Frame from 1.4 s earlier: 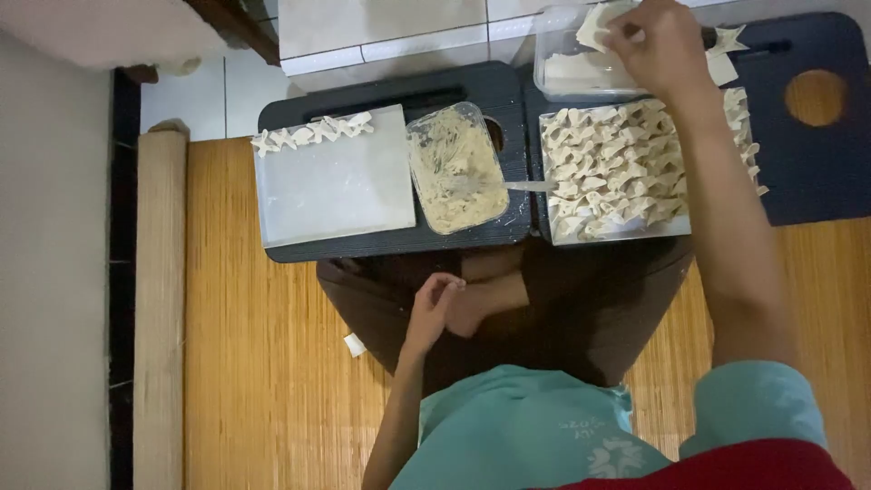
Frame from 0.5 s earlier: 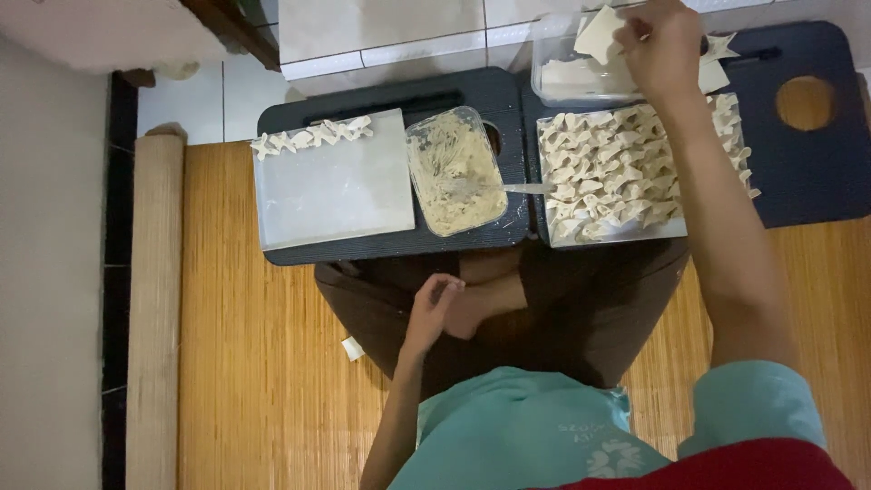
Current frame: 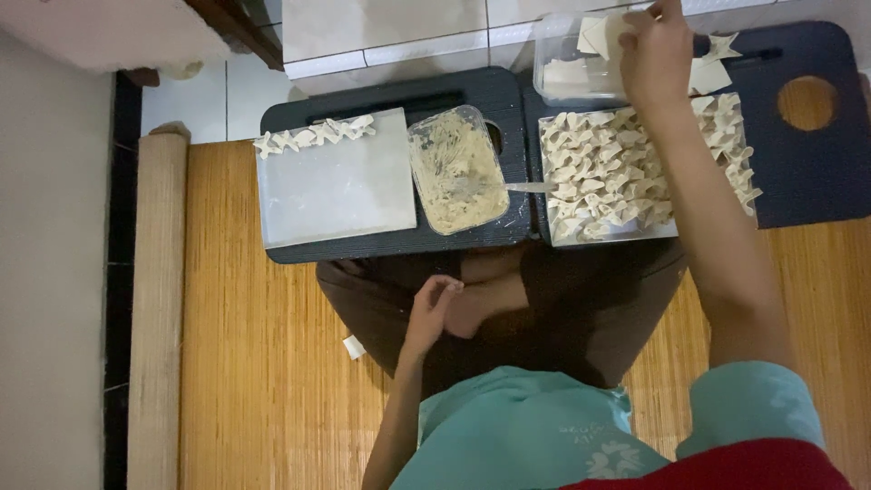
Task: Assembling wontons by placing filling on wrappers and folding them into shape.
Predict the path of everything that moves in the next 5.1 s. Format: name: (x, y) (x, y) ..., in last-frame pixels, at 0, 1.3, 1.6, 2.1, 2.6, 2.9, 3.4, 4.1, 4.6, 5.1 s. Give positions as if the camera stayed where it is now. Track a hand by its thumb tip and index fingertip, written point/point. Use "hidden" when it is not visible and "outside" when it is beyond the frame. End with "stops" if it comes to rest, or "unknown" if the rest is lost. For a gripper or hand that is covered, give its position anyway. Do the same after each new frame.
square wonton wrapper: (616, 34) (455, 254) (452, 276) (453, 284) (456, 287) (458, 285) (459, 288) (467, 288) (693, 56) (709, 71)
left hand: (453, 289)/(459, 286) (450, 268)/(439, 247) (454, 283)/(451, 267) (450, 286)/(450, 279) (449, 289)/(450, 279) (452, 295)/(447, 279) (455, 292)/(451, 285) (460, 296)/(457, 286) (403, 307)/(414, 287) (378, 300)/(395, 279)
right hand: (631, 38)/(627, 20) (475, 251)/(474, 230) (466, 281)/(465, 268) (457, 279)/(457, 276) (460, 284)/(460, 279) (468, 285)/(470, 283) (469, 291)/(469, 280) (475, 277)/(476, 270) (721, 55)/(728, 47) (737, 58)/(751, 60)

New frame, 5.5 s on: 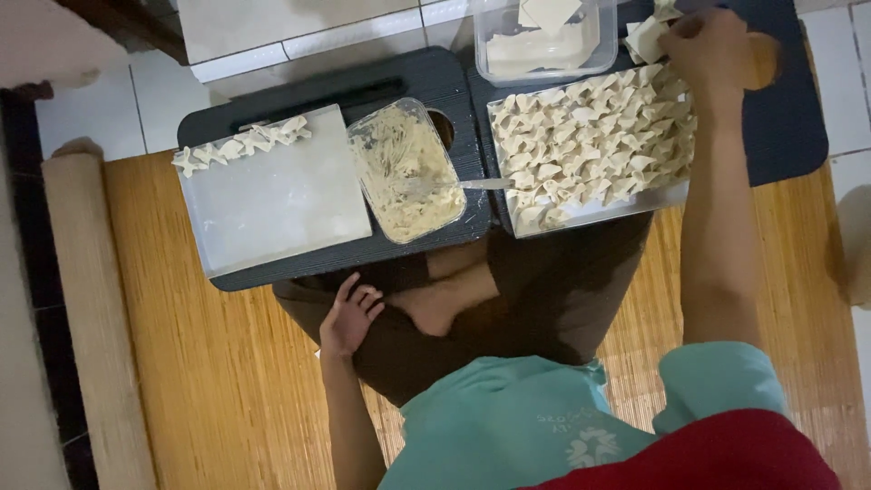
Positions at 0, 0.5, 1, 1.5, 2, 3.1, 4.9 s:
square wonton wrapper: (651, 38) (642, 32) (649, 16) (702, 26) (700, 30) (700, 30) hidden
square wonton wrapper: (550, 12) (550, 12) (550, 12) (550, 12) (550, 12) (582, 11) (713, 18)
right hand: (669, 36)/(678, 30) (634, 58)/(666, 34) (657, 21)/(669, 8) (709, 31)/(721, 18) outside (607, 6)/outside (704, 31)/outside

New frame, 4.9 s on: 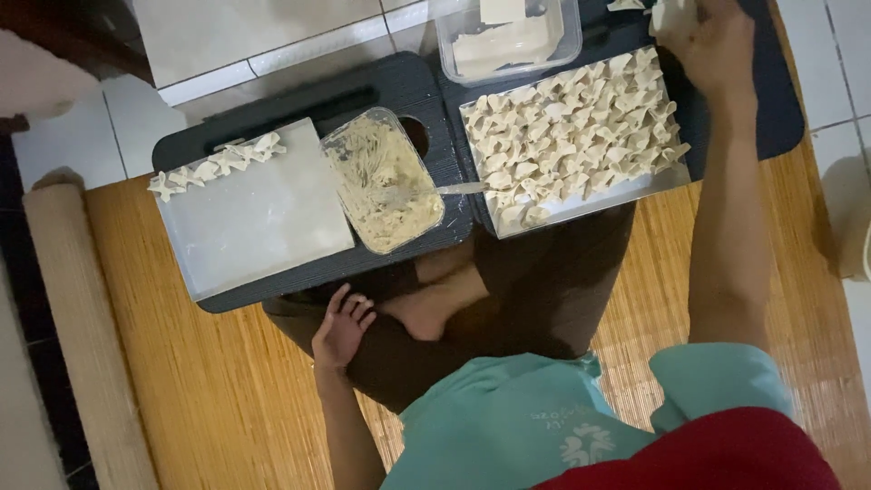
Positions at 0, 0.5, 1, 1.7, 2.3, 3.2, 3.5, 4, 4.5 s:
square wonton wrapper: (672, 16) (665, 38) stops
square wonton wrapper: (502, 10) (502, 10) (491, 16) (514, 1) (411, 284) (398, 269) (409, 276) (406, 270) (407, 278)
left hand: (332, 314)/(347, 287) (332, 315)/(347, 287) (331, 319)/(348, 290) (331, 313)/(347, 286) (406, 291)/(402, 280) (394, 275)/(387, 265) (404, 283)/(401, 281) (404, 280)/(398, 272) (399, 276)/(395, 267)
right hand: (667, 28)/outside (557, 15)/outside (502, 22)/outside outside (421, 285)/(414, 277) (414, 278)/(406, 267) (417, 268)/(406, 256) (408, 266)/(406, 239) (413, 271)/(406, 267)

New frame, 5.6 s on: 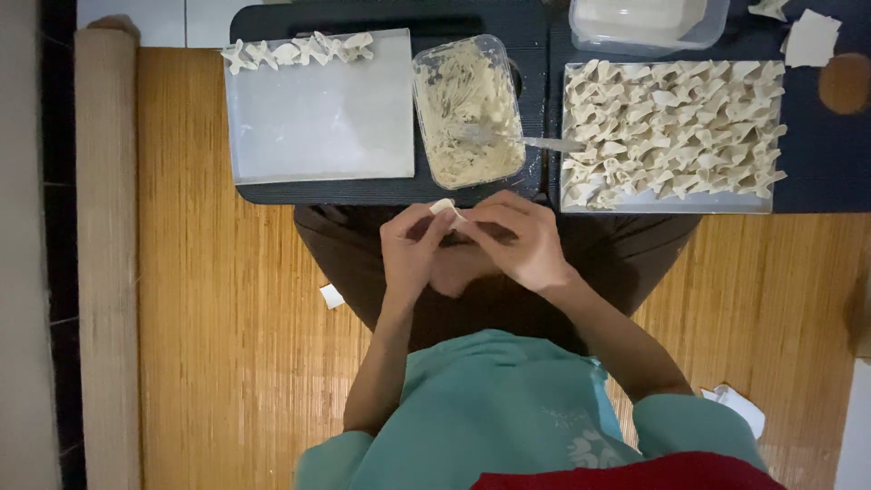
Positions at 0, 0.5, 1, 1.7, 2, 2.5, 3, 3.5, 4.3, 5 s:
square wonton wrapper: (446, 211) (466, 233) (446, 212) (452, 224) (445, 224) (455, 239) (461, 224) (461, 221) (456, 228) (436, 247)
left hand: (449, 212)/(450, 218) (460, 240)/(454, 242) (448, 212)/(448, 216) (447, 226)/(445, 224) (443, 225)/(443, 222) (449, 241)/(446, 236) (446, 226)/(447, 218) (449, 230)/(446, 221) (446, 227)/(452, 213) (429, 242)/(434, 215)
right hand: (466, 221)/(468, 219) (478, 214)/(476, 218) (467, 217)/(464, 210) (466, 228)/(471, 222) (458, 234)/(458, 226) (464, 233)/(463, 229) (477, 216)/(479, 211) (474, 214)/(472, 204) (473, 228)/(471, 212) (573, 126)/(547, 113)

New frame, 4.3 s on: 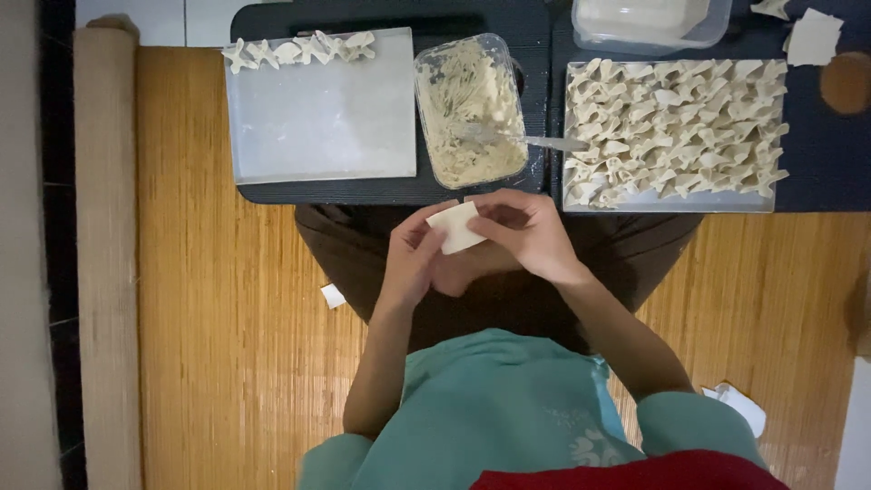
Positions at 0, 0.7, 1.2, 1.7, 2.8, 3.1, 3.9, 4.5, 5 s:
square wonton wrapper: (456, 227) (436, 246) (430, 235) (435, 231) (426, 201) (438, 175) (428, 171) (422, 170) (443, 172)
metal fork: (528, 131) (530, 124) (532, 111) (531, 118) (547, 111) (511, 170) (524, 173) (542, 159) (526, 186)
left hand: (446, 227)/(452, 213) (428, 241)/(434, 214) (399, 238)/(422, 201) (405, 233)/(425, 194) (399, 205)/(403, 160) (409, 181)/(409, 132) (404, 177)/(405, 137) (399, 178)/(384, 135) (414, 184)/(418, 162)
right hand: (473, 227)/(471, 212) (574, 125)/(547, 112) (572, 107)/(562, 113) (549, 119)/(544, 117) (567, 120)/(556, 112) (554, 174)/(535, 169) (579, 177)/(545, 171) (579, 175)/(559, 163) (562, 197)/(549, 192)

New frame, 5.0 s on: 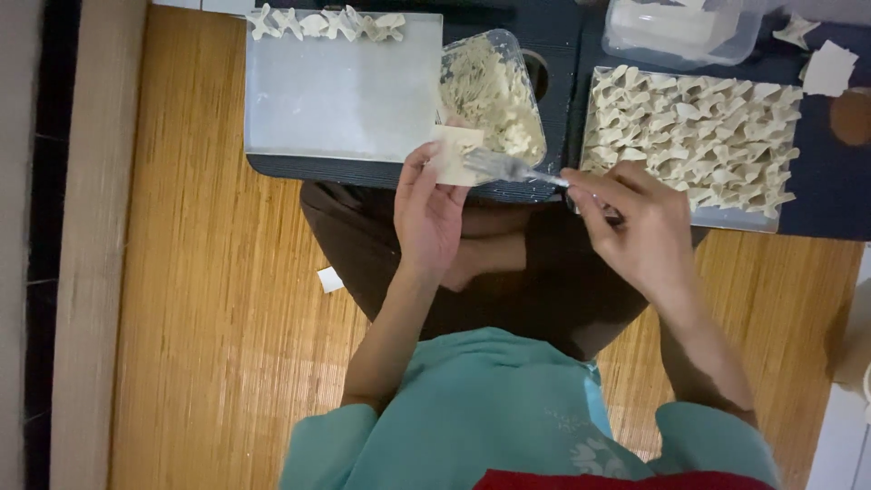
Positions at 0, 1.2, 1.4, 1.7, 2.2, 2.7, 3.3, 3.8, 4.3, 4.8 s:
square wonton wrapper: (456, 155) (442, 150) (437, 152) (435, 159) (441, 163) (439, 161) (439, 161) (440, 162) (438, 154) (446, 142)
metal fork: (542, 176) (568, 172) (600, 148) (578, 128) (558, 118) (565, 109) (564, 130) (556, 135) (561, 129) (505, 175)
left hand: (425, 165)/(432, 142) (427, 158)/(424, 132) (425, 161)/(417, 133) (422, 173)/(414, 142) (426, 177)/(422, 145) (427, 176)/(422, 142) (433, 182)/(422, 142) (432, 182)/(423, 142) (424, 166)/(422, 130) (431, 158)/(418, 116)
right hand: (576, 190)/(564, 183) (612, 178)/(604, 167) (640, 151)/(634, 145) (614, 130)/(620, 136) (577, 108)/(578, 106) (595, 106)/(591, 100) (588, 122)/(588, 122) (584, 137)/(576, 126) (583, 139)/(574, 131) (542, 190)/(526, 182)

